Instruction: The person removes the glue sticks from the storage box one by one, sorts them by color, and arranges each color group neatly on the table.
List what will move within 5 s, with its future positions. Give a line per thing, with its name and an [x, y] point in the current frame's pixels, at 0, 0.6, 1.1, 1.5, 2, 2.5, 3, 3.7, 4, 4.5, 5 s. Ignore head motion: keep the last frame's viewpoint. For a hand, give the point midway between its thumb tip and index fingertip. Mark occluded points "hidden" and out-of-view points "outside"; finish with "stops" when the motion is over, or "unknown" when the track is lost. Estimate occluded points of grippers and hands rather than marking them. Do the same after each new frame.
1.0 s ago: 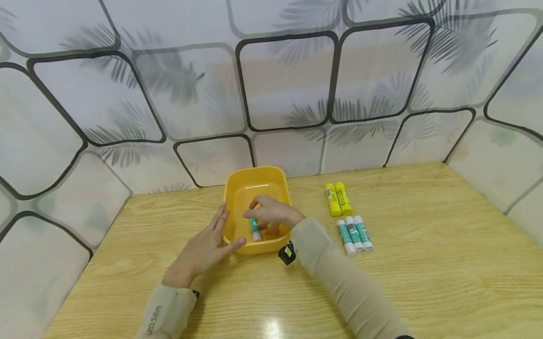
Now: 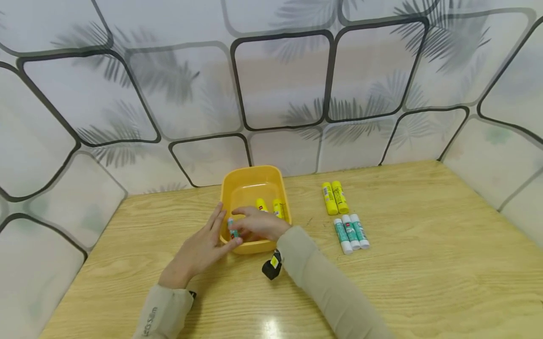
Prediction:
green and white glue stick: [233, 230] [242, 221] [251, 212] [258, 206] [269, 200] [284, 198] [299, 196] [319, 199] [326, 201] [338, 205] [349, 209]
right hand: [232, 219] [238, 215] [246, 205] [254, 199] [264, 192] [279, 190] [295, 189] [314, 191] [321, 193] [332, 197] [344, 198]

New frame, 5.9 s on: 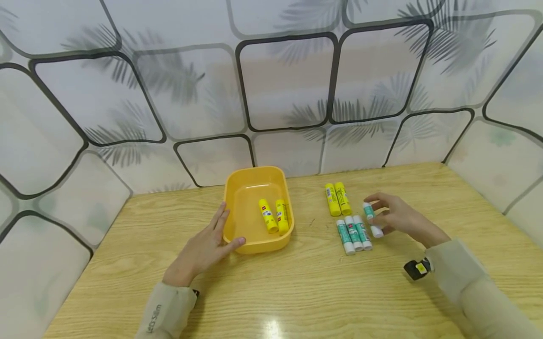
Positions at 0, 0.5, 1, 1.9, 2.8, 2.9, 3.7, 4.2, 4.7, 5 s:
green and white glue stick: [372, 219] [376, 228] [374, 229] stops
right hand: [365, 210] [366, 220] [364, 222] [367, 218] [335, 178] [326, 176] [284, 176] [268, 178] [261, 186] [257, 193]

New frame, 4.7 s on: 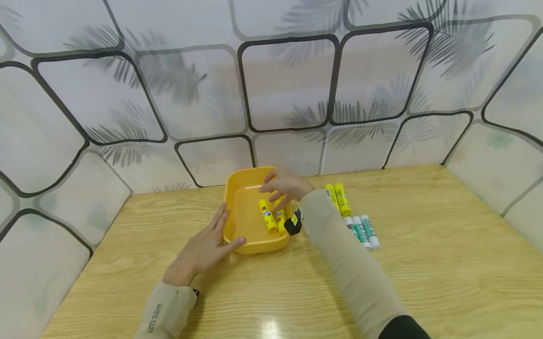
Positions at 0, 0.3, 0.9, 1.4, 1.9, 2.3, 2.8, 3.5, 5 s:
yellow glue stick: [268, 217] [268, 217] [257, 220] [238, 225] [236, 226] [238, 218] [247, 206] [262, 199] [292, 188]
right hand: [262, 186] [258, 193] [248, 199] [236, 208] [234, 210] [232, 209] [240, 198] [257, 192] [287, 180]

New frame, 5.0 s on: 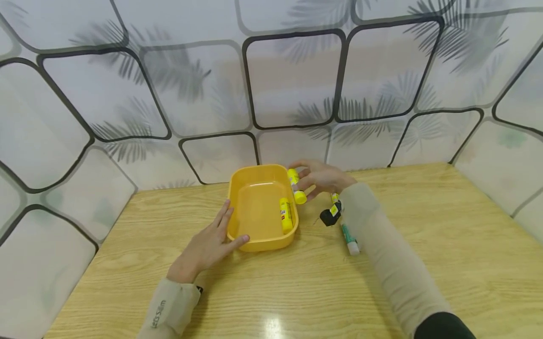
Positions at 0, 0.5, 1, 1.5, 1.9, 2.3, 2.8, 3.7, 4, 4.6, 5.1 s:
yellow glue stick: [296, 186] [310, 183] [320, 181] [333, 181] [342, 182] [349, 183] [354, 184] [359, 194] [358, 195] [353, 196] [344, 196]
right hand: [291, 178] [305, 174] [314, 173] [327, 172] [336, 172] [343, 174] [349, 174] [354, 185] stops

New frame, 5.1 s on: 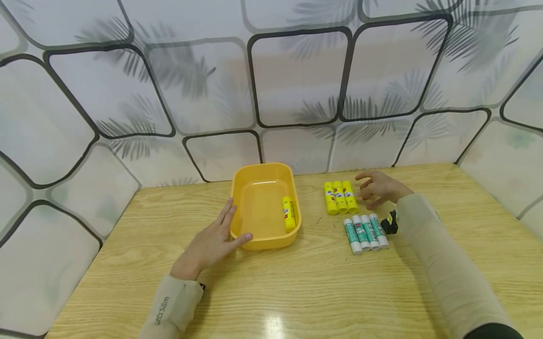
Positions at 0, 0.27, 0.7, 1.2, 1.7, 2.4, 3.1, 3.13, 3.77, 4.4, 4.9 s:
yellow glue stick: [288, 213] [288, 213] [288, 213] [288, 213] [288, 213] [288, 213] [284, 214] [284, 214] [264, 220] [244, 222] [242, 220]
right hand: [358, 187] [357, 184] [353, 178] [329, 164] [299, 165] [272, 184] [265, 192] [265, 192] [260, 210] [246, 216] [243, 215]

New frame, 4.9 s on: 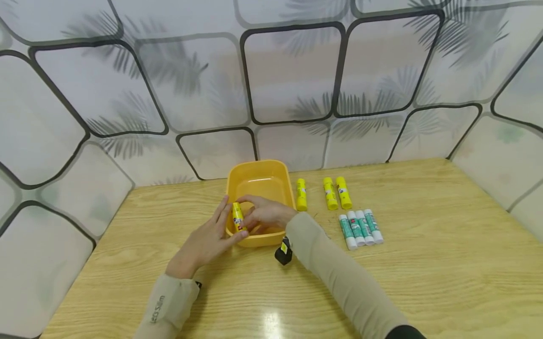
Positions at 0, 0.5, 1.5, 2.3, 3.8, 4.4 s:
yellow glue stick: [238, 218] [244, 219] [261, 201] [274, 191] [312, 180] [328, 175]
right hand: [238, 212] [241, 214] [256, 189] [271, 179] [310, 168] [326, 162]

